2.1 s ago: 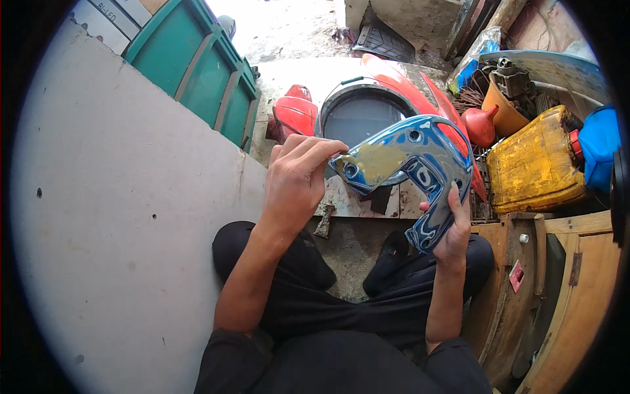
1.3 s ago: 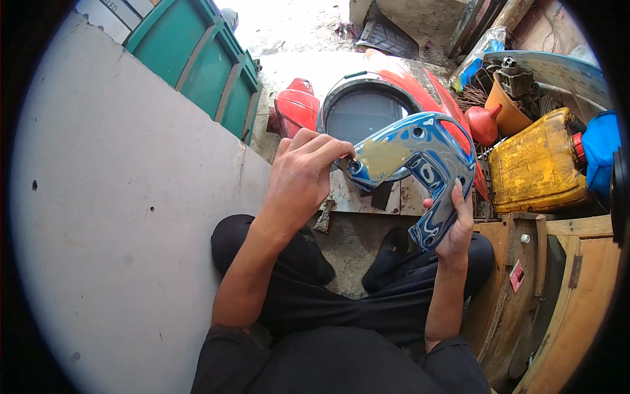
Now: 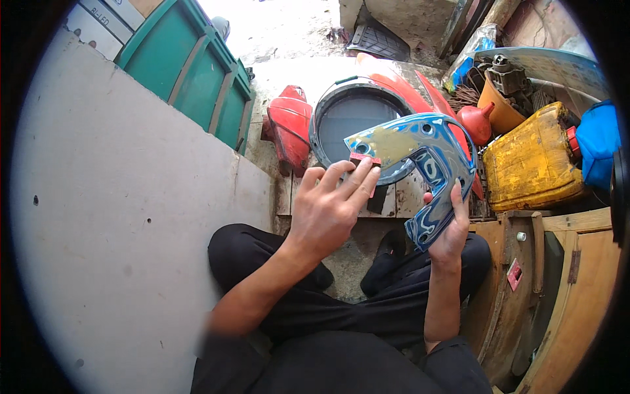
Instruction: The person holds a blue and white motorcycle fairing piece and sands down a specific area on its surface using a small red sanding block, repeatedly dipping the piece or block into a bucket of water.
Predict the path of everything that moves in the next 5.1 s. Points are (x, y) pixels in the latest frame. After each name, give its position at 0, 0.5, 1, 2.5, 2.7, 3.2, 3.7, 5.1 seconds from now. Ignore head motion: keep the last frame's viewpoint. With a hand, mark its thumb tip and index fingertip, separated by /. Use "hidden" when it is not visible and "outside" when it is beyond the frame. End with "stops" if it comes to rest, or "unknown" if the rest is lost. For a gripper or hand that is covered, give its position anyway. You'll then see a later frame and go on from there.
blue and white motorcycle fairing piece: (439, 147) (440, 146) (428, 150) (425, 151) (428, 149) (438, 147) (430, 151) (434, 152)
small red and black sanding block: (365, 165) (360, 166) (328, 149) (342, 156) (366, 168) (366, 180) (345, 157) (370, 172)
left hand: (359, 192)/(375, 170) (349, 178)/(360, 161) (321, 153)/(326, 136) (333, 161)/(340, 143) (352, 178)/(367, 157) (351, 189)/(373, 171) (341, 166)/(346, 147) (366, 195)/(382, 171)
right hand: (458, 185)/(452, 170) (462, 183)/(455, 169) (455, 188)/(447, 171) (451, 190)/(447, 173) (452, 189)/(448, 171) (461, 187)/(456, 171) (449, 194)/(444, 178) (452, 193)/(448, 177)

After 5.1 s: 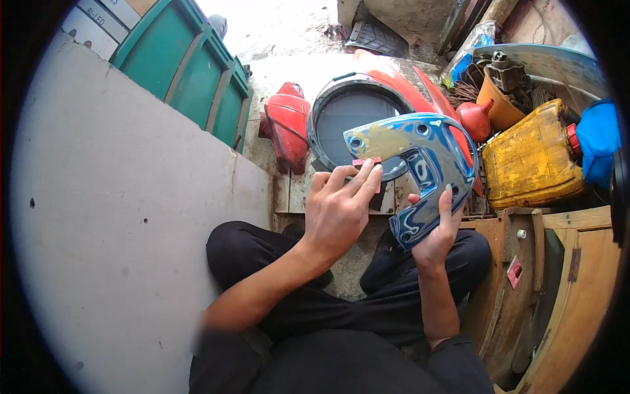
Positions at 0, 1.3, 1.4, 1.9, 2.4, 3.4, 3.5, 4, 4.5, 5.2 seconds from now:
small red and black sanding block: (368, 168) (376, 176) (380, 177) (359, 154) (352, 155) (360, 165) (360, 167) (339, 158) (343, 148) (324, 151)
left hand: (364, 192)/(381, 167) (369, 182)/(382, 164) (369, 182)/(382, 165) (356, 172)/(369, 150) (339, 164)/(354, 146) (349, 167)/(361, 154) (350, 167)/(362, 156) (325, 155)/(334, 144) (331, 154)/(342, 136) (327, 153)/(328, 137)

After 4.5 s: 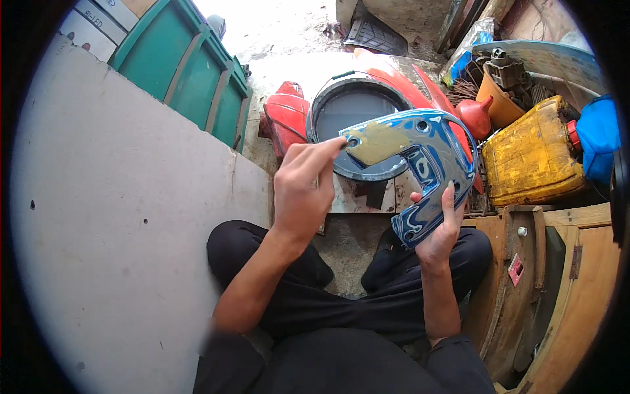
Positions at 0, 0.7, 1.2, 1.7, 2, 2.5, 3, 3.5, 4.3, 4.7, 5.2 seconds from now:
blue and white motorcycle fairing piece: (433, 145) (438, 143) (433, 144) (428, 148) (424, 148) (422, 147) (431, 144) (435, 144) (420, 149) (427, 144) (434, 143)
small red and black sanding block: (342, 147) (323, 150) (328, 153) (337, 159) (342, 163) (337, 157) (356, 163) (368, 184) (335, 162) (330, 144) (373, 188)
left hand: (330, 153)/(341, 135) (325, 152)/(327, 136) (329, 151)/(327, 141) (341, 159)/(337, 147) (345, 164)/(342, 151) (339, 154)/(339, 142) (349, 173)/(359, 154) (351, 188)/(371, 173) (334, 162)/(336, 153) (326, 154)/(330, 139) (357, 193)/(375, 174)

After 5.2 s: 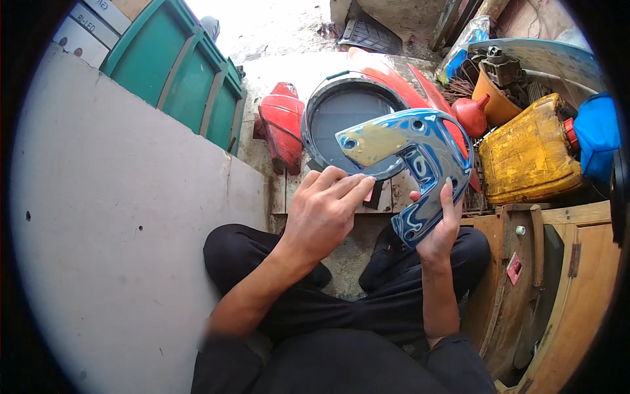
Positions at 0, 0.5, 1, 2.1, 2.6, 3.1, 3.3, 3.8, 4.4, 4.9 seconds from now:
small red and black sanding block: (369, 190) (344, 156) (373, 183) (347, 154) (377, 184) (367, 164) (380, 189) (346, 148) (378, 182) (349, 152)
left hand: (354, 195)/(372, 176) (342, 167)/(346, 148) (363, 188)/(378, 173) (343, 162)/(346, 144) (367, 189)/(383, 171) (367, 190)/(376, 161) (370, 204)/(388, 179) (342, 161)/(344, 141) (367, 188)/(383, 169) (343, 170)/(359, 149)
right hand: (453, 183)/(443, 169) (446, 188)/(441, 173) (450, 188)/(444, 172) (444, 196)/(443, 176) (447, 194)/(447, 173) (449, 194)/(449, 173) (451, 191)/(449, 173) (440, 199)/(440, 181) (446, 193)/(448, 173) (456, 190)/(450, 174)

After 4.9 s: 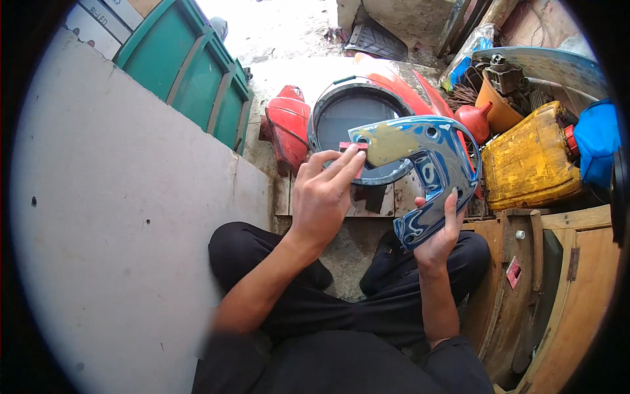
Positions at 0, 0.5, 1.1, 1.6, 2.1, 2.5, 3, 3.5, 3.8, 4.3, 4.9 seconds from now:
blue and white motorcycle fairing piece: (440, 150) (440, 149) (430, 153) (432, 151) (421, 154) (423, 152) (419, 152) (399, 160) (415, 152) (429, 146) (435, 143)
small red and black sanding block: (354, 155) (334, 142) (374, 175) (346, 155) (385, 185) (332, 144) (340, 152) (376, 171) (371, 165) (379, 189) (278, 158)
left hand: (348, 172)/(364, 152) (327, 153)/(329, 135) (363, 184)/(379, 163) (337, 161)/(348, 142) (370, 195)/(388, 175) (325, 157)/(335, 135) (333, 159)/(343, 143) (366, 183)/(379, 162) (352, 175)/(364, 157) (362, 195)/(386, 183) (277, 161)/(286, 155)
right hand: (457, 194)/(451, 178) (458, 192)/(452, 177) (448, 195)/(444, 179) (451, 192)/(444, 177) (440, 194)/(435, 178) (445, 192)/(436, 177) (442, 190)/(433, 176) (420, 195)/(417, 180) (438, 186)/(430, 173) (449, 181)/(437, 169) (457, 180)/(445, 168)

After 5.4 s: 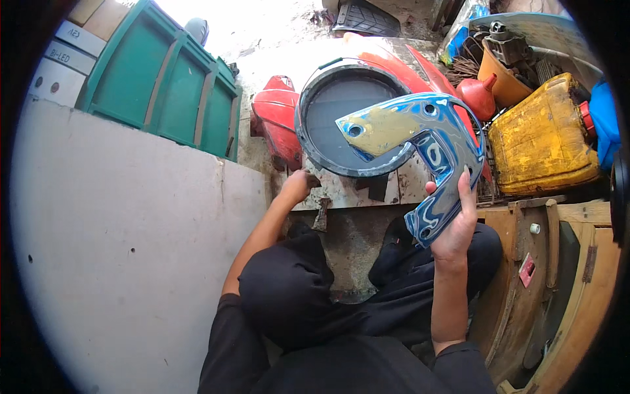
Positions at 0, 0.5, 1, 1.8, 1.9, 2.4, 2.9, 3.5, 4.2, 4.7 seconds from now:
blue and white motorcycle fairing piece: (443, 129) (438, 132) (437, 133) (437, 133) (437, 133) (434, 131) (439, 131) (404, 151) (421, 153) (393, 174)
small red and black sanding block: (313, 181) (327, 185) (328, 186) (328, 188) (327, 188) (311, 189) (265, 154) (280, 131) (276, 144) (275, 142)
left hand: (311, 185)/(317, 183) (324, 187)/(328, 187) (324, 188)/(325, 187) (326, 189)/(326, 190) (325, 189)/(325, 190) (313, 188)/(315, 188) (267, 150)/(276, 148) (279, 126)/(294, 123) (266, 142)/(277, 133) (271, 134)/(282, 126)
right hand: (469, 172)/(456, 158) (464, 170)/(454, 156) (462, 171)/(452, 157) (463, 171)/(453, 159) (462, 171)/(453, 158) (463, 169)/(448, 157) (469, 174)/(451, 155) (415, 194)/(421, 158) (451, 169)/(425, 155) (408, 189)/(405, 166)

